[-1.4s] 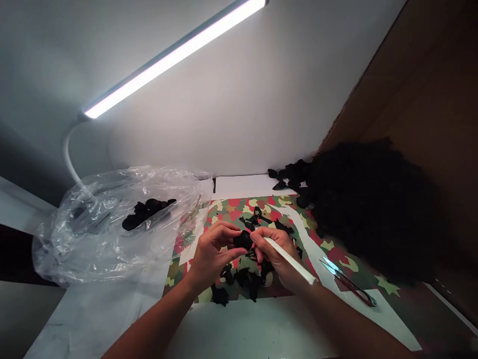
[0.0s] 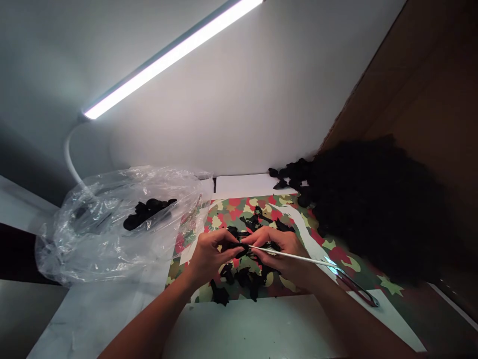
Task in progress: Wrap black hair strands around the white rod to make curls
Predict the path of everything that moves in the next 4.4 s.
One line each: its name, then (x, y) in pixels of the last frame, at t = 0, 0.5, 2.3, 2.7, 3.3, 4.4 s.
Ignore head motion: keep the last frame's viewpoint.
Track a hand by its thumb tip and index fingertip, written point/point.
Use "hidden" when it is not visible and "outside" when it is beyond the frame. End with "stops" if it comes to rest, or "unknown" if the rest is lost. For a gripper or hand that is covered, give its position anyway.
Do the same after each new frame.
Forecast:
white rod tool: (291, 256) (286, 274) (295, 231) (295, 230) (292, 231) (238, 295)
black ring-shaped piece: (242, 248) (241, 248) (211, 225) (216, 230) (220, 234) hidden
bunch of black scraps: (250, 262) (250, 262) (250, 262) (250, 262) (250, 262) (264, 246)
left hand: (243, 249)/(237, 249) (244, 246)/(236, 248) (195, 214)/(220, 214) (201, 217)/(229, 220) (207, 221)/(236, 225) (213, 226)/(217, 225)
right hand: (254, 249)/(257, 255) (251, 247)/(245, 249) (279, 208)/(275, 211) (278, 208)/(277, 218) (274, 212)/(275, 219) (221, 307)/(211, 260)

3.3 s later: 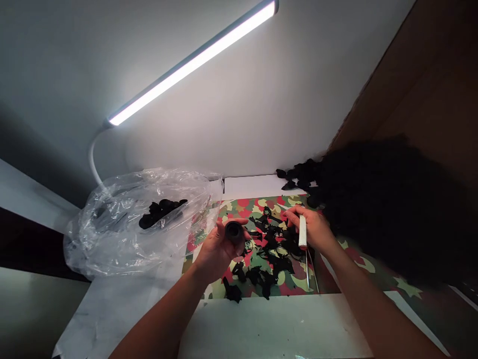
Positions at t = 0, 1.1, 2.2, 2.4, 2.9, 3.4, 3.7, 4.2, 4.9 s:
white rod tool: (302, 231) (250, 293) (292, 189) (291, 181) (277, 227) (286, 254) (279, 258) (287, 231) (292, 247)
black ring-shaped piece: hidden hidden hidden (283, 172) (246, 230) (244, 231) (242, 231) (249, 239) (245, 234)
bunch of black scraps: (264, 252) (277, 242) (293, 221) stops
left hand: (221, 219)/(248, 223) (225, 225)/(229, 224) (243, 249)/(263, 249) (248, 246)/(262, 241) (250, 234)/(242, 221) (246, 233)/(237, 228) (247, 235)/(234, 223) (249, 240)/(243, 225) (249, 236)/(239, 235)
right hand: (284, 212)/(285, 220) (234, 303)/(223, 258) (286, 182)/(287, 177) (281, 177)/(282, 174) (260, 213)/(252, 217) (258, 235)/(260, 241) (254, 240)/(252, 241) (273, 220)/(270, 224) (260, 235)/(260, 242)

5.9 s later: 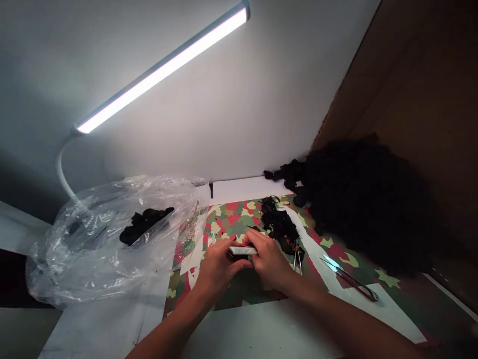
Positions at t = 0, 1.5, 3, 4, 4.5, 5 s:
white rod tool: (243, 250) (266, 227) (276, 242) (273, 261) (276, 232) (285, 237)
black ring-shaped piece: (238, 246) (233, 250) (233, 243) (232, 239) (242, 250) (236, 240)
left hand: (248, 260)/(246, 253) (245, 256)/(237, 250) (242, 251)/(235, 239) (237, 243)/(227, 228) (240, 249)/(235, 229) (231, 238)/(232, 233)
right hand: (254, 255)/(249, 255) (248, 234)/(253, 244) (245, 237)/(255, 249) (245, 245)/(242, 250) (268, 221)/(267, 230) (263, 232)/(254, 237)

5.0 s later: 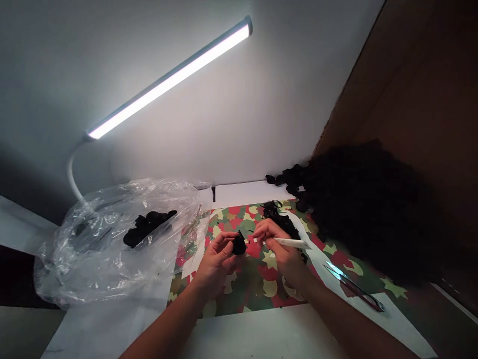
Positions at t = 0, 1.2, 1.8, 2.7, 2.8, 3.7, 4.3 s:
white rod tool: (288, 242) (254, 255) (272, 232) (252, 249) (255, 246) (276, 212) (261, 243)
black ring-shaped piece: (238, 244) (240, 245) (241, 250) (240, 253) (240, 253) (233, 257) (237, 252)
left hand: (233, 242)/(235, 237) (246, 255)/(243, 258) (234, 248)/(238, 241) (241, 259)/(236, 237) (241, 256)/(237, 235) (239, 260)/(238, 251) (245, 254)/(232, 252)
right hand: (265, 236)/(257, 242) (250, 247)/(256, 250) (264, 228)/(260, 231) (248, 249)/(252, 259) (250, 247)/(257, 259) (269, 227)/(266, 233) (246, 246)/(242, 250)

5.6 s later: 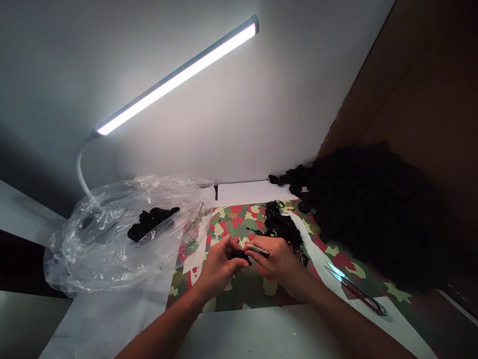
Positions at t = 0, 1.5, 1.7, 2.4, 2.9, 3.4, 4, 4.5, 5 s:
white rod tool: (257, 249) (266, 233) (267, 231) (279, 223) (290, 250) (282, 265) (277, 279) (285, 249) (286, 247)
black ring-shaped piece: (240, 255) (240, 248) (243, 249) (233, 248) (233, 249) (232, 250) (232, 253) (233, 243) (229, 241)
left hand: (251, 261)/(236, 255) (247, 258)/(244, 243) (249, 260)/(242, 246) (240, 251)/(238, 251) (239, 249)/(240, 254) (236, 251)/(240, 255) (235, 253)/(242, 254) (238, 247)/(237, 240) (221, 230)/(237, 232)
right hand: (249, 249)/(245, 260) (247, 242)/(253, 257) (249, 239)/(254, 253) (263, 224)/(256, 244) (254, 246)/(256, 249) (249, 252)/(256, 265) (247, 258)/(240, 260) (255, 237)/(255, 247) (254, 236)/(256, 243)

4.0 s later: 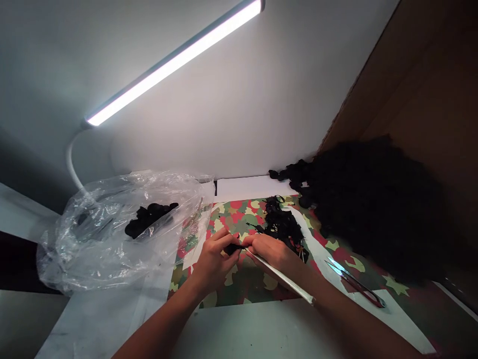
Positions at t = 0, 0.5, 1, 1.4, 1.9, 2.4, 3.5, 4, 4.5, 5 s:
white rod tool: (279, 274) (287, 244) (288, 243) (287, 263) (285, 264) (279, 281) (287, 268) (281, 281) (307, 243) (278, 252)
black ring-shaped piece: (233, 248) (233, 239) (230, 236) (236, 239) (237, 238) (237, 238) (238, 239) (241, 242) (236, 242) (154, 209)
left hand: (236, 249)/(243, 250) (239, 242)/(237, 236) (222, 226)/(238, 227) (229, 229)/(243, 229) (231, 232)/(241, 227) (240, 246)/(243, 228) (236, 243)/(243, 227) (238, 245)/(248, 231) (230, 243)/(245, 228) (165, 203)/(161, 193)
right hand: (248, 254)/(241, 256) (256, 233)/(256, 243) (255, 232)/(257, 238) (248, 254)/(250, 262) (247, 250)/(245, 257) (248, 249)/(240, 249) (248, 250)/(246, 253) (255, 242)/(246, 243) (271, 221)/(272, 228) (261, 223)/(261, 234)

